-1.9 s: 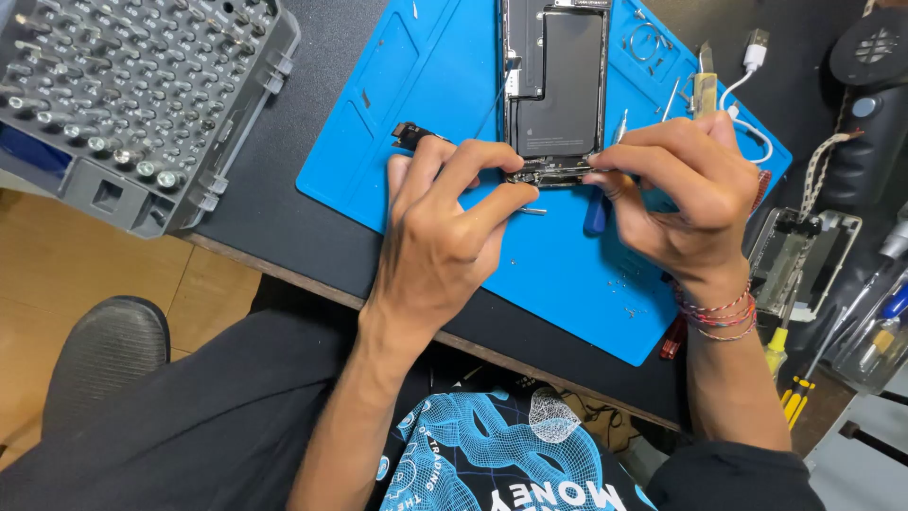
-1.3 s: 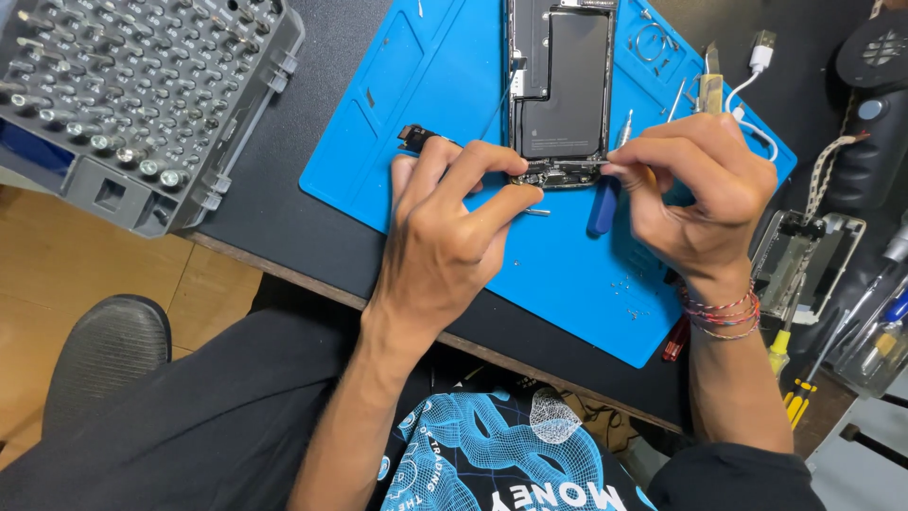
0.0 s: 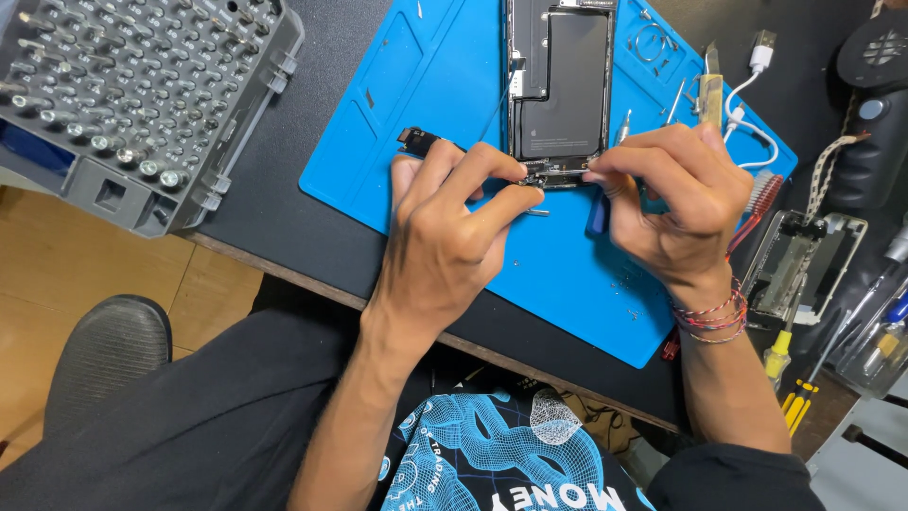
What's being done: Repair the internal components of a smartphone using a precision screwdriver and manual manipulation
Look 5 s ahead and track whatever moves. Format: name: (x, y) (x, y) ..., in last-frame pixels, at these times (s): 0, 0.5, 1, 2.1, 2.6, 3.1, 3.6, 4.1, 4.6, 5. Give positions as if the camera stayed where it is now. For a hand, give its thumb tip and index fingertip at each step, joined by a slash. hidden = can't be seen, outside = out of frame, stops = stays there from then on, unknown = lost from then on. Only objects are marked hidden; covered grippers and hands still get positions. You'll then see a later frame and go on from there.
right hand: (607, 148)/(597, 169) (599, 150)/(595, 169) (611, 152)/(599, 177) (630, 149)/(602, 170) (620, 144)/(602, 164) (610, 154)/(602, 165) (610, 162)/(596, 169) (595, 156)/(599, 164) (591, 165)/(599, 169) (591, 170)/(594, 174)

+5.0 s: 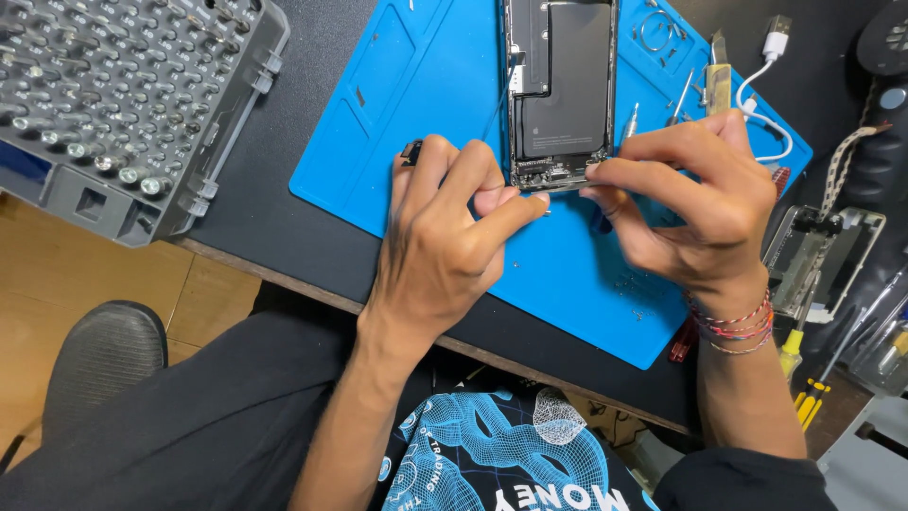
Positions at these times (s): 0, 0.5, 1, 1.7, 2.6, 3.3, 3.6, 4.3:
left hand: (489, 179)/(536, 202) (481, 185)/(535, 200) (468, 205)/(538, 202) (469, 199)/(540, 201) (484, 196)/(541, 203) (486, 196)/(541, 203) stops
right hand: (591, 169)/(594, 173) (595, 159)/(599, 168) (601, 148)/(603, 168) (603, 158)/(604, 171) (591, 157)/(599, 166) (600, 152)/(597, 168) stops

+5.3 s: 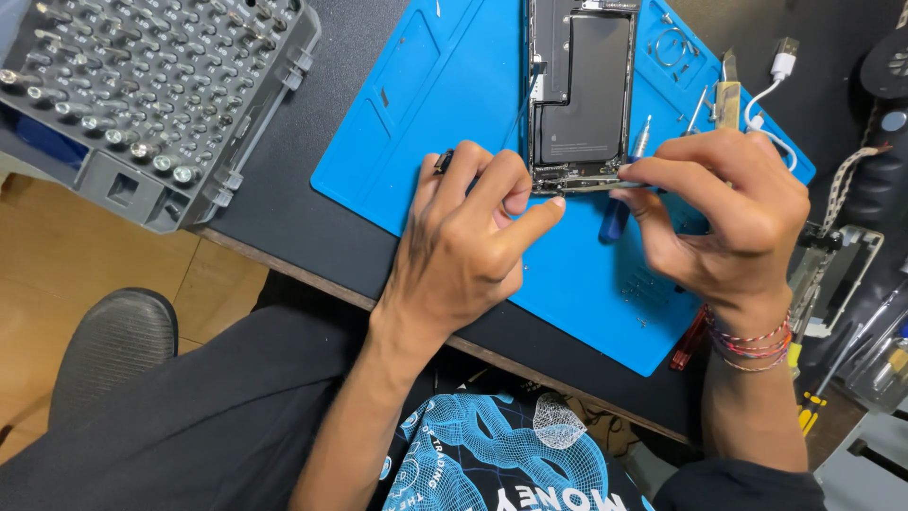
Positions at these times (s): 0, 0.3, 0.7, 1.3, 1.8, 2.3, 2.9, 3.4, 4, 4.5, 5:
metal tweezers with black grip: (616, 182) (616, 182) (637, 168) (628, 172) (609, 171) (605, 174) (621, 175) (605, 174) (619, 170) (618, 175) (610, 176)
right hand: (636, 171)/(631, 177) (633, 170)/(633, 177) (629, 161)/(648, 159) (619, 162)/(632, 159) (612, 163)/(618, 167) (608, 164)/(618, 169) (629, 165)/(628, 168) (618, 165)/(616, 168) (631, 153)/(632, 165) (626, 162)/(633, 167) (614, 174)/(624, 171)

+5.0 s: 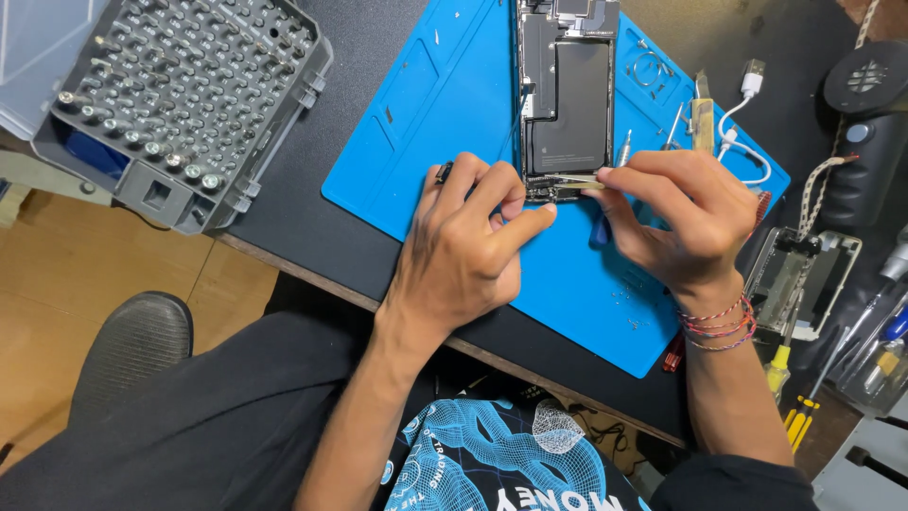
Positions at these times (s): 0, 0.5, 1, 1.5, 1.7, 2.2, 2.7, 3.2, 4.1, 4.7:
metal tweezers with black grip: (594, 182) (608, 182) (598, 184) (596, 184) (597, 184) (616, 186) (611, 189) (615, 190) (631, 193) (632, 200)
left hand: (500, 214)/(538, 220) (487, 225)/(541, 213) (500, 227)/(540, 218) (502, 223)/(542, 215) (511, 226)/(543, 217) (506, 227)/(543, 215) (505, 234)/(540, 214) (497, 233)/(544, 212) (500, 236)/(546, 215) (501, 240)/(548, 215)
right hand: (598, 180)/(607, 177) (604, 177)/(618, 175) (606, 176)/(607, 179) (602, 178)/(604, 175) (601, 179)/(607, 176) (597, 180)/(610, 181) (606, 180)/(611, 184) (602, 183)/(608, 191) (610, 180)/(619, 196) (603, 190)/(612, 198)

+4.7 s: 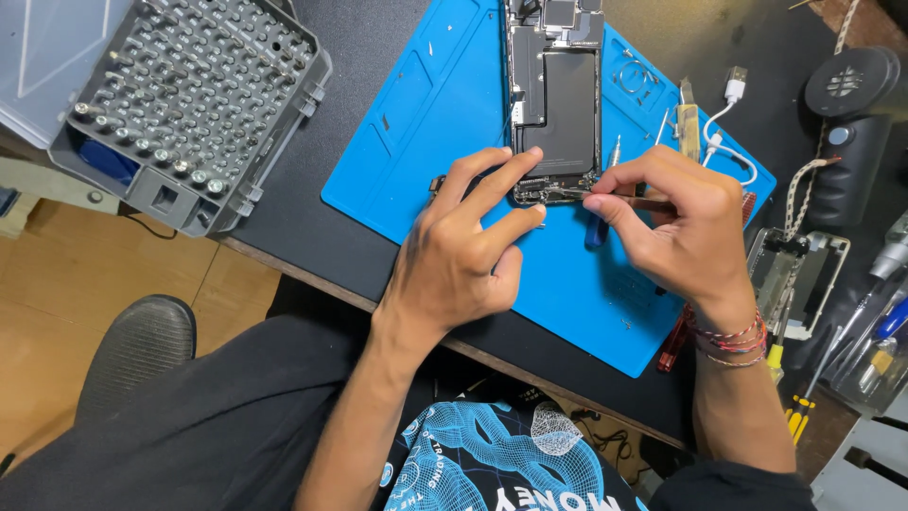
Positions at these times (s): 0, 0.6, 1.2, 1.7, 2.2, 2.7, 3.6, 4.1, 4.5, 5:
metal tweezers with black grip: (619, 200) (611, 200) (582, 196) (601, 196) (615, 195) (604, 197) (596, 193) (591, 194) (583, 190) (582, 189)
left hand: (493, 240)/(537, 215) (494, 238)/(538, 214) (493, 238)/(537, 213) (495, 238)/(539, 214) (495, 237)/(539, 215) (494, 238)/(538, 214) (473, 213)/(493, 228) (468, 216)/(505, 188) stops

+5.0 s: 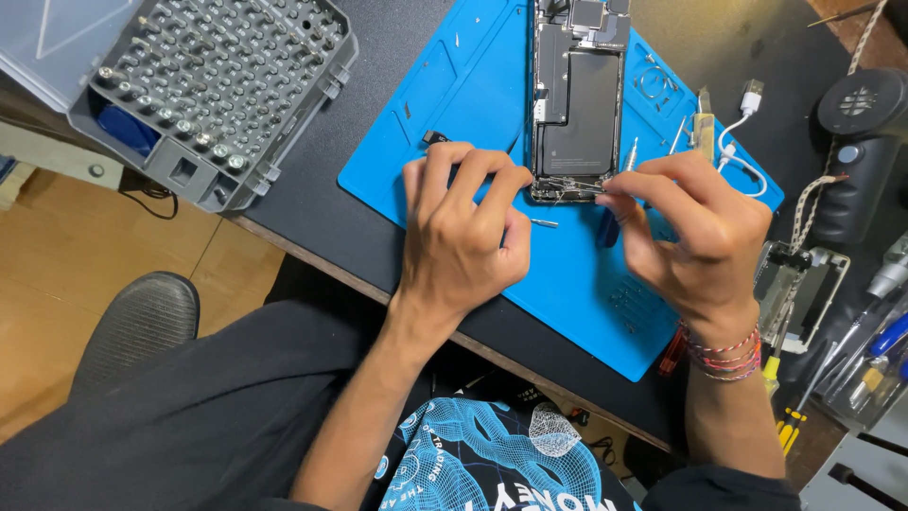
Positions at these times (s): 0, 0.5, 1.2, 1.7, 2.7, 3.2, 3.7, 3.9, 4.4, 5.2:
metal tweezers with black grip: (600, 189) (604, 197) (571, 208) (551, 200) (561, 194) (552, 198) (555, 194) (561, 193) (569, 189) (656, 181)
left hand: (491, 208)/(525, 184) (492, 210)/(522, 185) (492, 217)/(515, 192) (484, 217)/(502, 199) (488, 221)/(509, 188) (492, 215)/(517, 186) (489, 212)/(518, 189) (487, 210)/(520, 187) stops
right hand: (616, 183)/(613, 186) (607, 187)/(610, 197) (618, 200)/(584, 222) (583, 185)/(599, 239) (574, 178)/(585, 205) (565, 181)/(601, 218) (575, 166)/(606, 213) (575, 170)/(594, 204) (574, 181)/(585, 189) (628, 171)/(639, 172)

